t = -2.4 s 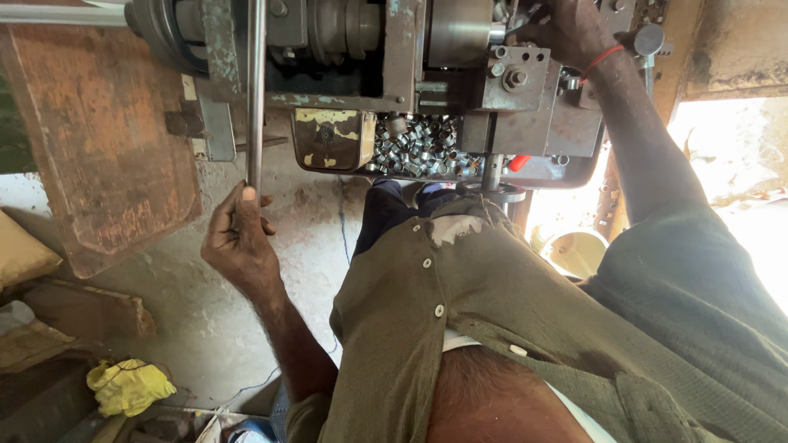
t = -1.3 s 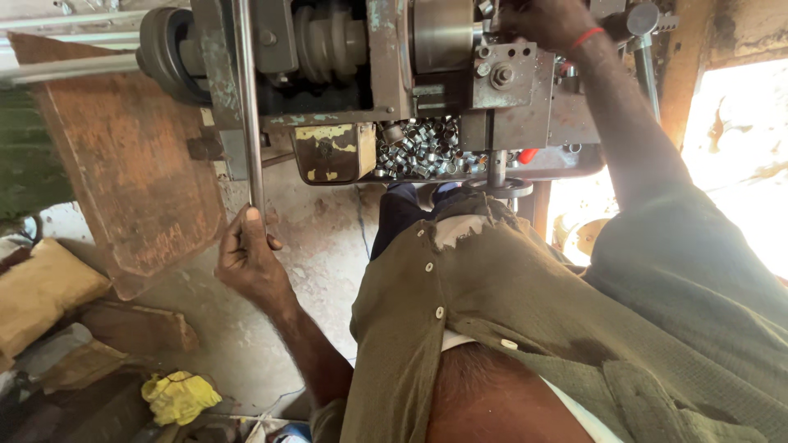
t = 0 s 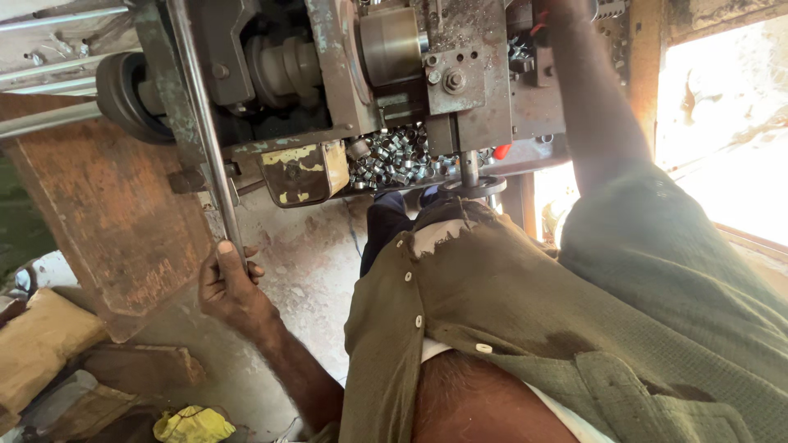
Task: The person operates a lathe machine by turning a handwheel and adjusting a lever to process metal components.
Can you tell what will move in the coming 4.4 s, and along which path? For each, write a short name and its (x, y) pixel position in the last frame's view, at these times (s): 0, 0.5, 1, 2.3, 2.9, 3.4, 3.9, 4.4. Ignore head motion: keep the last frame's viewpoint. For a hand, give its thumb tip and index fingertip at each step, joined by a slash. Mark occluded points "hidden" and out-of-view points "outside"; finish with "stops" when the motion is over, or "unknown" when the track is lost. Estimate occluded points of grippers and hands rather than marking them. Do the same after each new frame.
long steel lathe lever: (204, 129) (205, 113) (212, 105) (195, 144) (171, 161) (148, 168) (154, 163) (193, 123)
left hand: (223, 246)/(238, 247) (224, 245)/(236, 244) (224, 238)/(243, 244) (234, 248)/(231, 238) (249, 253)/(247, 229) (256, 249)/(240, 214) (249, 249)/(235, 211) (266, 253)/(244, 210)

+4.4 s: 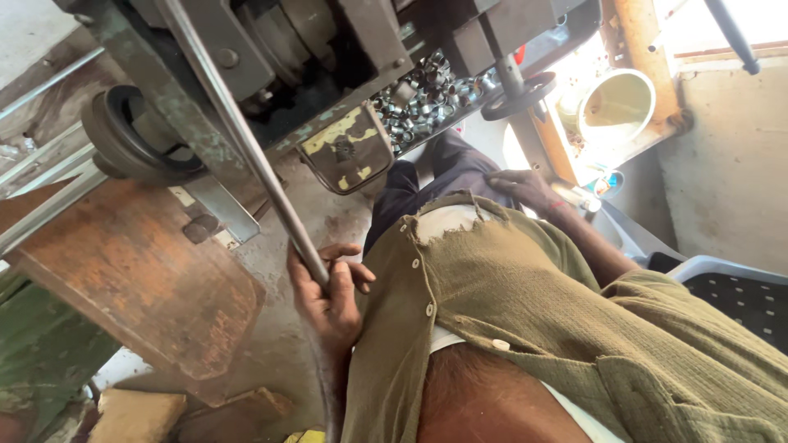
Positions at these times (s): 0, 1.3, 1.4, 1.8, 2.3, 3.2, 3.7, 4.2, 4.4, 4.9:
long steel lathe lever: (244, 138) outside outside outside outside outside stops
short metal tube: hidden hidden hidden (550, 108) hidden hidden hidden hidden hidden (459, 121)
left hand: (339, 265)/(299, 227) (300, 169)/(293, 179) (300, 173)/(290, 182) (225, 299)/(189, 285) (231, 220)/(189, 214) (283, 266)/(297, 228) (232, 393)/(230, 369) outside (223, 358)/(223, 329) (317, 301)/(316, 284)
right hand: (495, 186)/(490, 180) (630, 88)/(637, 93) (633, 81)/(633, 93) (551, 139)/(546, 152) (547, 82)/(556, 76) (506, 124)/(510, 107) (503, 129)/(512, 117) (484, 128)/(496, 117) (475, 131)/(489, 121) (465, 133)/(479, 125)

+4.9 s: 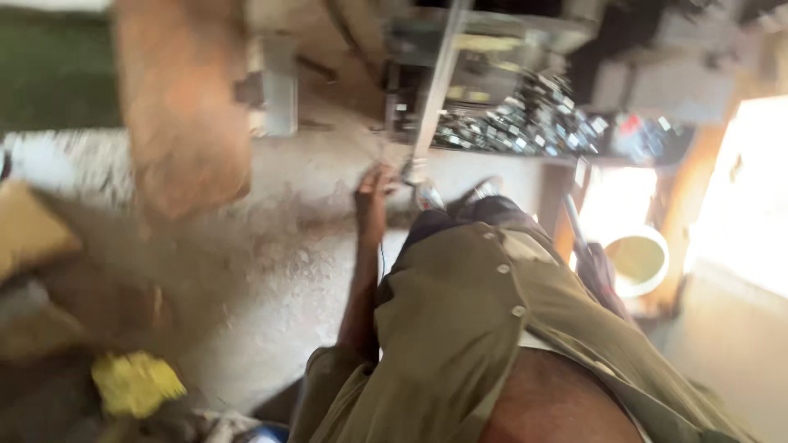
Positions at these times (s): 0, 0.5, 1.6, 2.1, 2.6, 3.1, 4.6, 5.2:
long steel lathe lever: (440, 84) (440, 84) (663, 48) (670, 64) (663, 66) (685, 68) (646, 54) (670, 61)
short metal tube: (575, 228) (552, 196) (593, 180) (597, 181) (598, 176) (615, 199) hidden (613, 199)
left hand: (380, 173)/(387, 167) (554, 159)/(531, 95) (573, 150)/(566, 107) (577, 161)/(577, 116) (565, 154)/(566, 108) (578, 161)/(579, 116) (556, 151)/(550, 111) (566, 157)/(563, 119)
right hand: (572, 237)/(576, 246) (553, 213)/(557, 214) (592, 177)/(597, 185) (589, 173)/(595, 177) (605, 179)/(608, 189) (612, 196)/(599, 203) (596, 169)/(581, 180) (615, 188)/(608, 199)

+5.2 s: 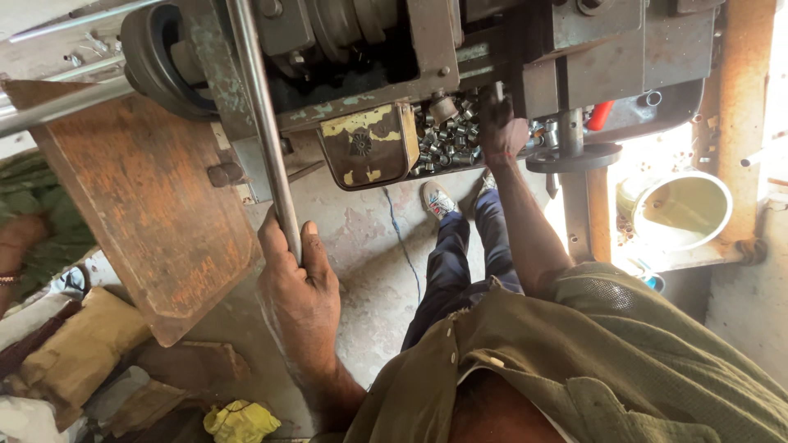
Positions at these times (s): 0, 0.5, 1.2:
long steel lathe lever: (265, 123) (267, 131) (270, 145)
short metal tube: (499, 96) (474, 102) (441, 126)
right hand: (488, 90)/(499, 97) (471, 100)/(477, 119) (440, 141)/(445, 154)

